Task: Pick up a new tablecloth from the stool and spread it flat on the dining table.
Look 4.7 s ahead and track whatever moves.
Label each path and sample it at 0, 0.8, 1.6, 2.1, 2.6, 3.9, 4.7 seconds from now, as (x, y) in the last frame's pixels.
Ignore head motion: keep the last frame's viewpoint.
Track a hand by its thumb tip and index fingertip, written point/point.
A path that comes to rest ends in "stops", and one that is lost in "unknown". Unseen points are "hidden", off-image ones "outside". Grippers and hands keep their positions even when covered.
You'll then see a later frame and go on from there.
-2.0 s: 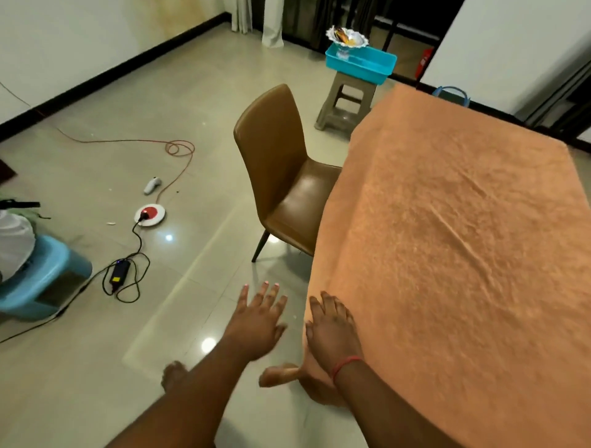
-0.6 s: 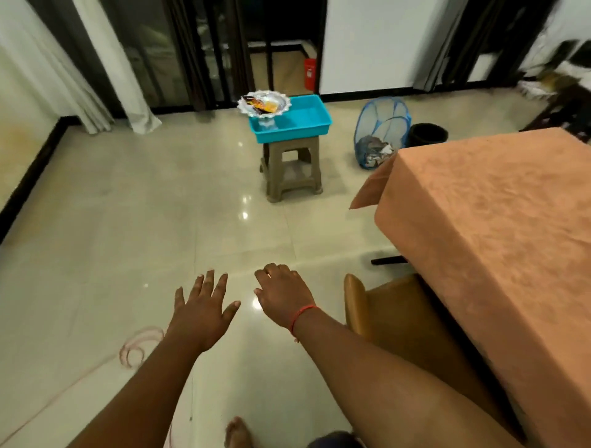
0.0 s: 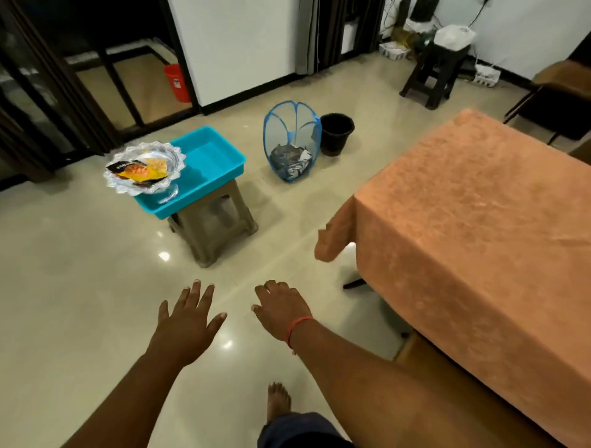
orange tablecloth: (494, 249) (494, 249) (522, 255) (538, 256) (540, 252) (552, 265) (528, 239)
left hand: (221, 310)/(207, 282) (279, 158)/(285, 146) (388, 164)/(406, 167) (376, 187)/(391, 199) (388, 174)/(405, 185) (487, 121)/(507, 124) (476, 121)/(505, 122)
right hand: (256, 304)/(261, 289) (297, 169)/(309, 169) (386, 182)/(400, 194) (375, 181)/(386, 194) (386, 172)/(395, 186) (498, 127)/(511, 132) (499, 121)/(513, 126)

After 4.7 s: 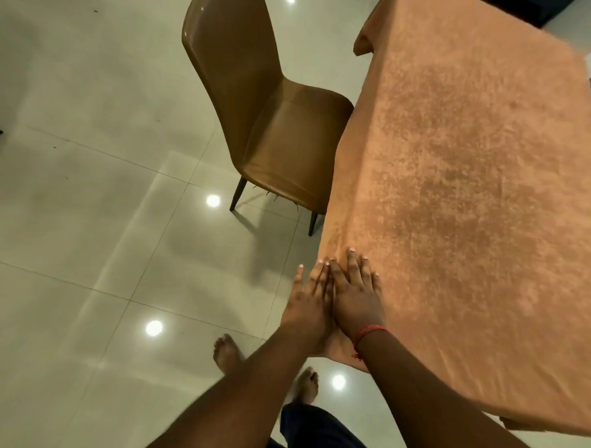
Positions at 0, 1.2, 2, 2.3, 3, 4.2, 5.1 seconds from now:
orange tablecloth: (471, 212) (539, 279) (550, 281) outside (574, 364) (456, 130) (456, 130)
left hand: (338, 322)/(333, 272) (348, 325)/(351, 278) (333, 384)/(351, 348) (343, 406)/(352, 363) (271, 352)/(277, 304) outside outside
right hand: (336, 283)/(334, 255) (379, 297)/(380, 270) (358, 389)/(371, 363) (367, 434)/(384, 402) (291, 371)/(307, 334) outside outside

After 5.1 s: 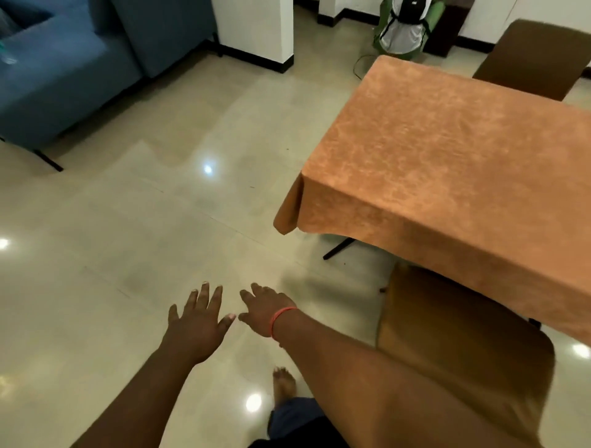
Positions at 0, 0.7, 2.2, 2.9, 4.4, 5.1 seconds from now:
orange tablecloth: (462, 171) (462, 171) (471, 148) (460, 161) (481, 166) (479, 144)
left hand: (230, 310)/(217, 283) (201, 139)/(203, 127) (329, 110)/(349, 118) (308, 150)/(328, 160) (389, 62)/(404, 65) (389, 61)/(406, 65)
right hand: (241, 312)/(245, 287) (214, 153)/(227, 146) (322, 126)/(333, 138) (312, 146)/(325, 155) (401, 68)/(415, 73) (398, 71)/(412, 75)

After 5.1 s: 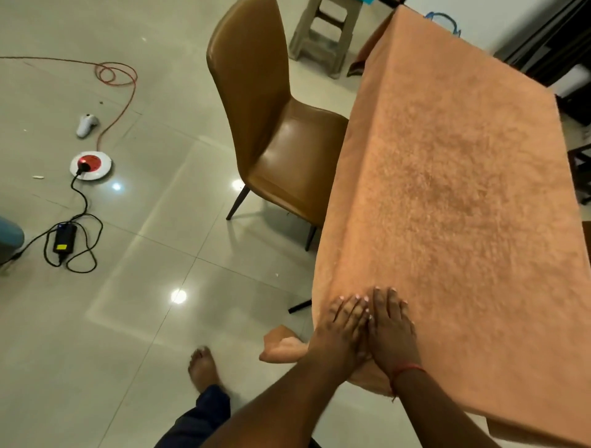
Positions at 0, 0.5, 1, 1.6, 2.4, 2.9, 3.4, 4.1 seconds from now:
orange tablecloth: (457, 212) (474, 212) (524, 239) (544, 277) (434, 184) stops
left hand: (367, 341)/(366, 303) (366, 343)/(364, 304) (367, 350)/(367, 312) (377, 316)/(377, 274) (116, 154)/(109, 99) outside outside outside
right hand: (372, 316)/(378, 289) (369, 312)/(375, 286) (400, 345)/(401, 314) (425, 323)/(435, 294) (147, 167)/(173, 135) (139, 18)/(156, 1) outside outside

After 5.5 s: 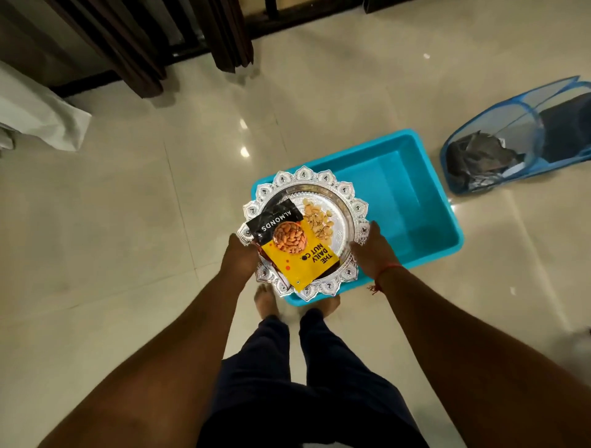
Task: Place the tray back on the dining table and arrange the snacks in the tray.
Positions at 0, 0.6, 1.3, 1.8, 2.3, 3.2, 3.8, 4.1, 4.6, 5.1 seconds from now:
ornate silver tray: (304, 235) (341, 211) outside outside outside outside outside stops
yellow and black almond packet: (292, 243) (292, 243) (292, 243) (292, 243) (292, 243) (292, 243) hidden hidden hidden outside
left hand: (262, 241)/(256, 238) (281, 189)/(281, 202) outside outside outside outside outside outside outside outside
right hand: (353, 243)/(371, 226) (397, 252)/(410, 228) outside unknown

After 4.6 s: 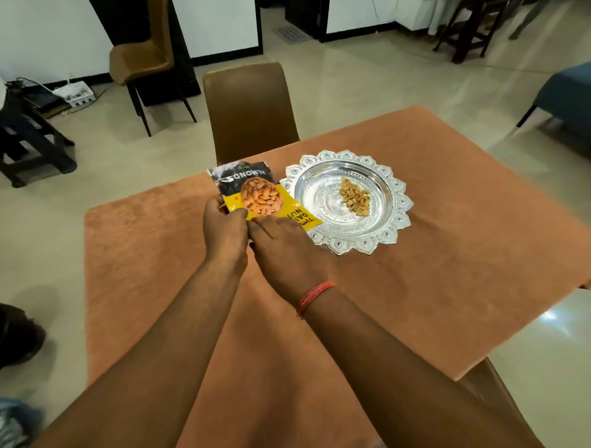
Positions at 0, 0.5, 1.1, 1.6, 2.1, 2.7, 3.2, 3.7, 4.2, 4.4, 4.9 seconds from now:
yellow and black almond packet: (261, 198) (247, 270) (277, 254) stops
handful of golden raisins: (355, 197) (355, 197) (355, 197) (346, 200) (348, 212) (337, 201) (317, 202) (313, 202) (319, 210) (310, 210) (302, 219)
left hand: (245, 214)/(240, 199) (236, 279)/(232, 265) (251, 227)/(250, 215) (337, 214)/(329, 198) (335, 215)/(327, 205) (320, 180)/(341, 190) (317, 182)/(319, 190) (310, 184)/(317, 189) (318, 188)/(325, 195) (308, 183)/(312, 194) (300, 191)/(304, 202)
right hand: (258, 241)/(251, 227) (255, 318)/(250, 289) (321, 222)/(317, 217) (343, 200)/(338, 185) (359, 211)/(350, 209) (339, 197)/(331, 194) (350, 212)/(351, 195) (345, 213)/(342, 214) (343, 177)/(334, 176) (364, 222)/(364, 210) (359, 215)/(354, 211)

